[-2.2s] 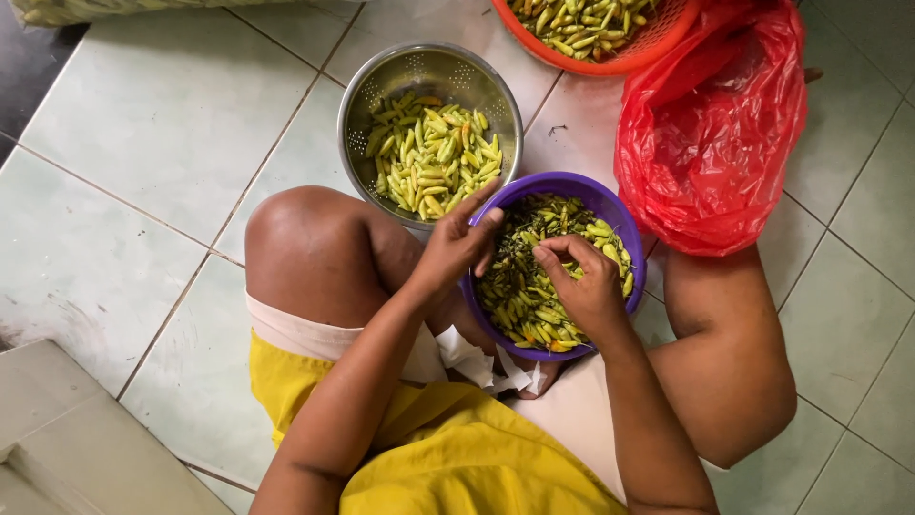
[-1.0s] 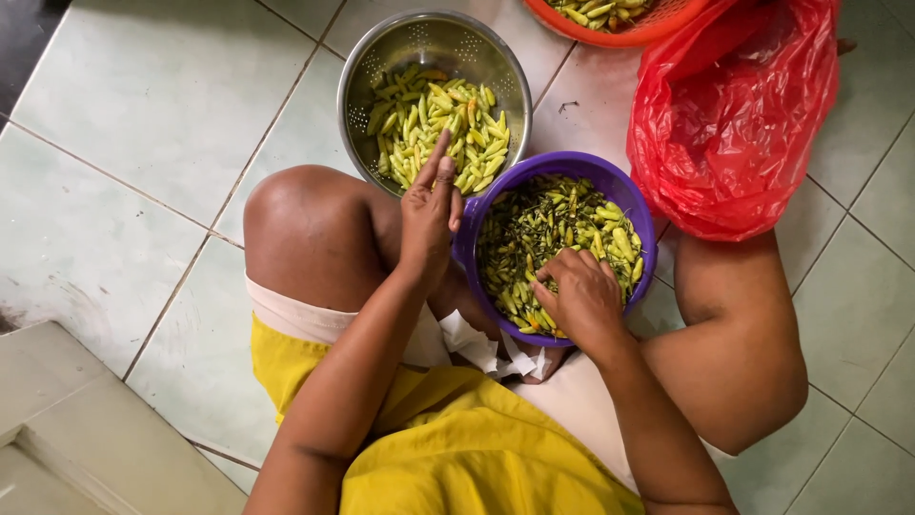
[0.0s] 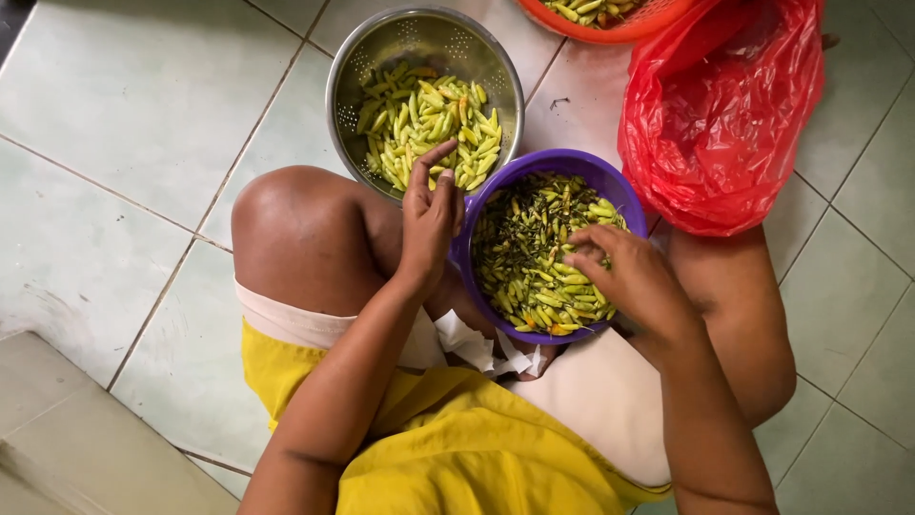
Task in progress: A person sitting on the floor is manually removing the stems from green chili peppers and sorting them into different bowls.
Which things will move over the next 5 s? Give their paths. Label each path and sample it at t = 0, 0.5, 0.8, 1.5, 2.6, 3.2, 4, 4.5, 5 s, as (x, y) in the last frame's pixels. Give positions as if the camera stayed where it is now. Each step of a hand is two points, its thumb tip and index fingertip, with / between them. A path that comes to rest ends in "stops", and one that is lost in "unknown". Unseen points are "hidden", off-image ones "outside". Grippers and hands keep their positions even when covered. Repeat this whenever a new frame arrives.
green chili pepper: hidden hidden hidden hidden (558, 257) (547, 250) (547, 241) (546, 245) (502, 199)
left hand: (446, 174)/(452, 141) (456, 190)/(473, 176) (490, 207)/(509, 199) (525, 229)/(543, 223) (496, 201)/(508, 169) (548, 251)/(544, 243) (543, 248)/(547, 239) (544, 250)/(546, 245) (505, 205)/(513, 205)
right hand: (573, 264)/(572, 243) (567, 304)/(560, 283) (574, 255)/(573, 229) (543, 243)/(546, 242) (572, 251)/(576, 247) (564, 245)/(559, 249) (555, 246)/(556, 240) (557, 238)/(562, 240) (573, 262)/(572, 251)

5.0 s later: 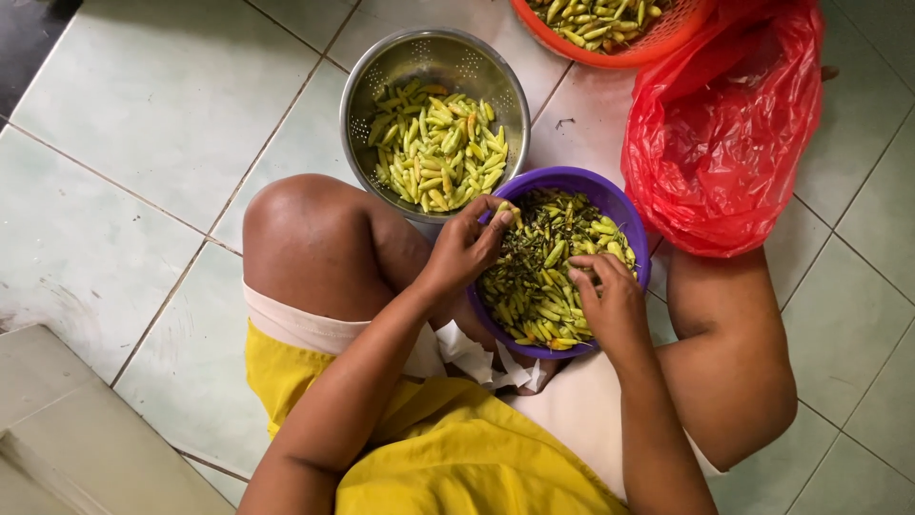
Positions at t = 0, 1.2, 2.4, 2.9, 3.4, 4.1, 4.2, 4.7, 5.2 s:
pale green chili pepper: hidden hidden (548, 246) (504, 199) hidden hidden hidden hidden hidden
yellow-green chili pepper: hidden hidden hidden hidden hidden (561, 263) (549, 253) (524, 222) hidden
left hand: (507, 215)/(516, 215) (443, 188)/(423, 149) (536, 249)/(543, 251) (497, 204)/(501, 198) (450, 182)/(438, 141) (538, 251)/(551, 237) (545, 258)/(555, 248) (524, 219)/(531, 211) (477, 190)/(480, 177)
right hand: (573, 272)/(572, 261) (570, 319)/(570, 287) (567, 241)/(560, 240) (585, 319)/(584, 294) (547, 312)/(551, 294) (578, 264)/(577, 252) (567, 258)/(568, 245) (592, 256)/(610, 226) (544, 300)/(549, 285)

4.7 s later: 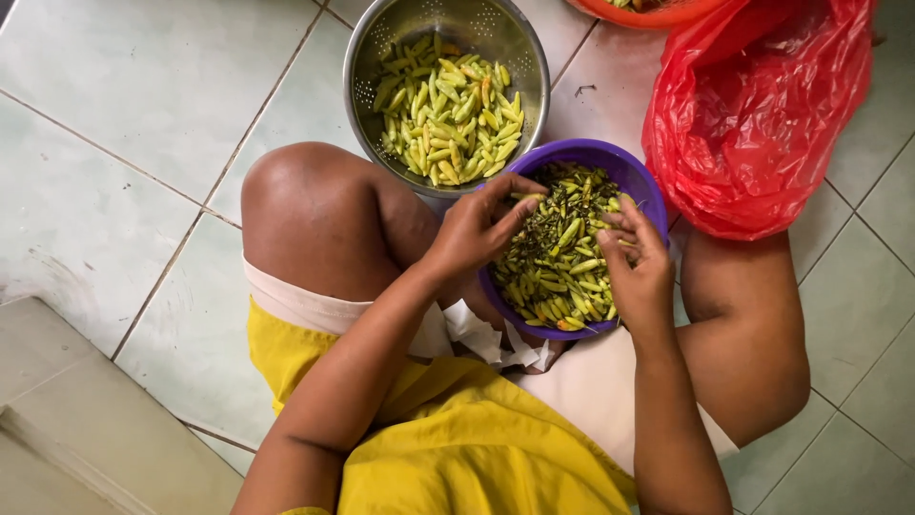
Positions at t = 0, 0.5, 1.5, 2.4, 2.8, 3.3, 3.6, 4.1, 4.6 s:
plump pale green chili pepper: hidden hidden hidden (552, 234) (558, 231) (516, 199) (501, 186) hidden hidden
pale green chili pepper: hidden hidden hidden hidden hidden hidden hidden (575, 269) (563, 234)
left hand: (533, 195)/(539, 186) (483, 163)/(487, 148) (465, 156)/(460, 108) (538, 233)/(559, 220) (546, 233)/(557, 224) (508, 200)/(522, 195) (494, 187)/(509, 184) (465, 170)/(453, 117) (555, 242)/(561, 232)
right hand: (601, 235)/(622, 203) (549, 278)/(554, 263) (565, 300)/(555, 276) (564, 234)/(565, 235) (574, 231)/(571, 233) (578, 269)/(583, 240) (546, 306)/(548, 296) (586, 255)/(588, 247) (577, 230)/(576, 227)

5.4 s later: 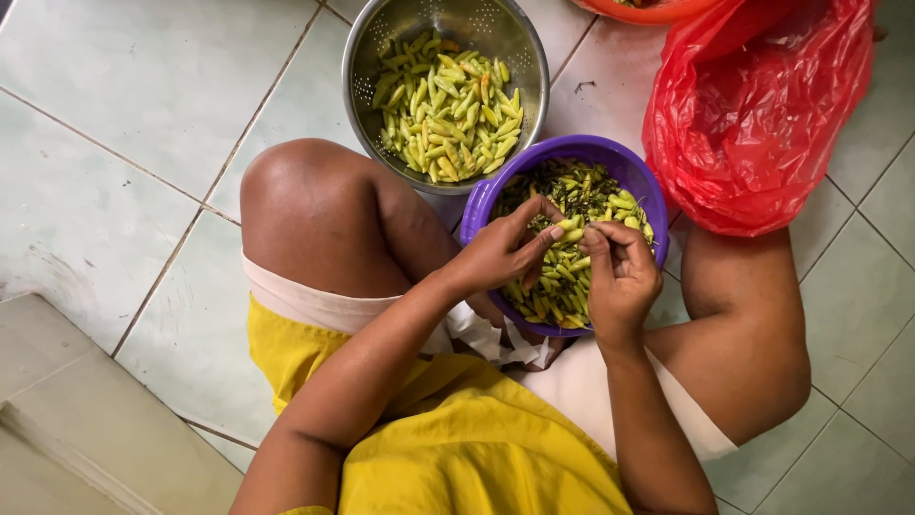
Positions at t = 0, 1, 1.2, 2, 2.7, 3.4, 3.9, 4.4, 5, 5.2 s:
left hand: (556, 234)/(562, 225) (558, 236)/(568, 232) (561, 237)/(571, 231) (550, 239)/(557, 234) (551, 242)/(558, 237) (549, 240)/(554, 234) (544, 237)/(552, 227) (506, 201)/(536, 187) (504, 201)/(531, 205) (508, 196)/(530, 203)
right hand: (593, 230)/(594, 224) (586, 244)/(587, 241) (590, 243)/(592, 241) (582, 246)/(580, 243) (572, 262)/(571, 253) (595, 239)/(586, 243) (550, 249)/(554, 225) (595, 201)/(594, 170) (564, 305)/(623, 250) (557, 278)/(608, 232)

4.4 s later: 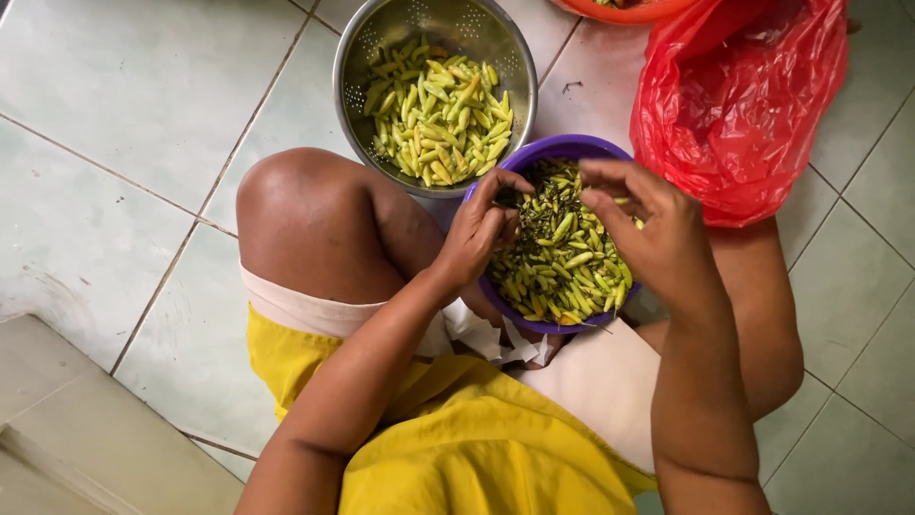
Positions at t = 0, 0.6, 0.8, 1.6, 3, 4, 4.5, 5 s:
pale green chili pepper: hidden hidden hidden hidden (541, 232) (529, 222) (526, 219) (535, 225)
left hand: (501, 202)/(530, 188) (499, 203)/(526, 205) (503, 198)/(525, 204) (505, 195)/(524, 203) (534, 248)/(544, 216) (523, 233)/(531, 221) (525, 232)/(524, 229) (532, 243)/(530, 229)
right hand: (589, 198)/(585, 169) (563, 304)/(619, 247) (555, 277)/(603, 229) (626, 221)/(627, 196) (556, 228)/(556, 226) (571, 239)/(567, 226) (563, 251)/(568, 245) (563, 242)/(557, 232)

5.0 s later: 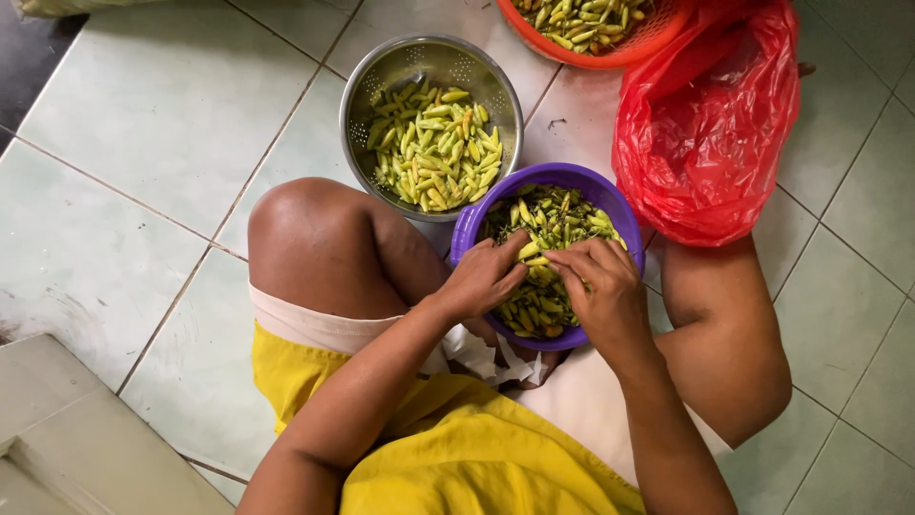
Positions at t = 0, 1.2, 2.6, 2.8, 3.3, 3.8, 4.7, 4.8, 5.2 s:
left hand: (526, 267)/(523, 255) (528, 283)/(542, 253) (528, 274)/(531, 248) (526, 280)/(525, 248) (524, 269)/(532, 228) (507, 247)/(514, 203) (505, 247)/(522, 221) (505, 248)/(523, 226) (505, 247)/(520, 231)
right hand: (553, 264)/(547, 254) (522, 291)/(523, 291) (516, 275)/(534, 232) (523, 276)/(531, 247) (546, 266)/(546, 250) (552, 248)/(551, 230) (542, 264)/(546, 257) (539, 266)/(543, 255) (571, 269)/(574, 257)

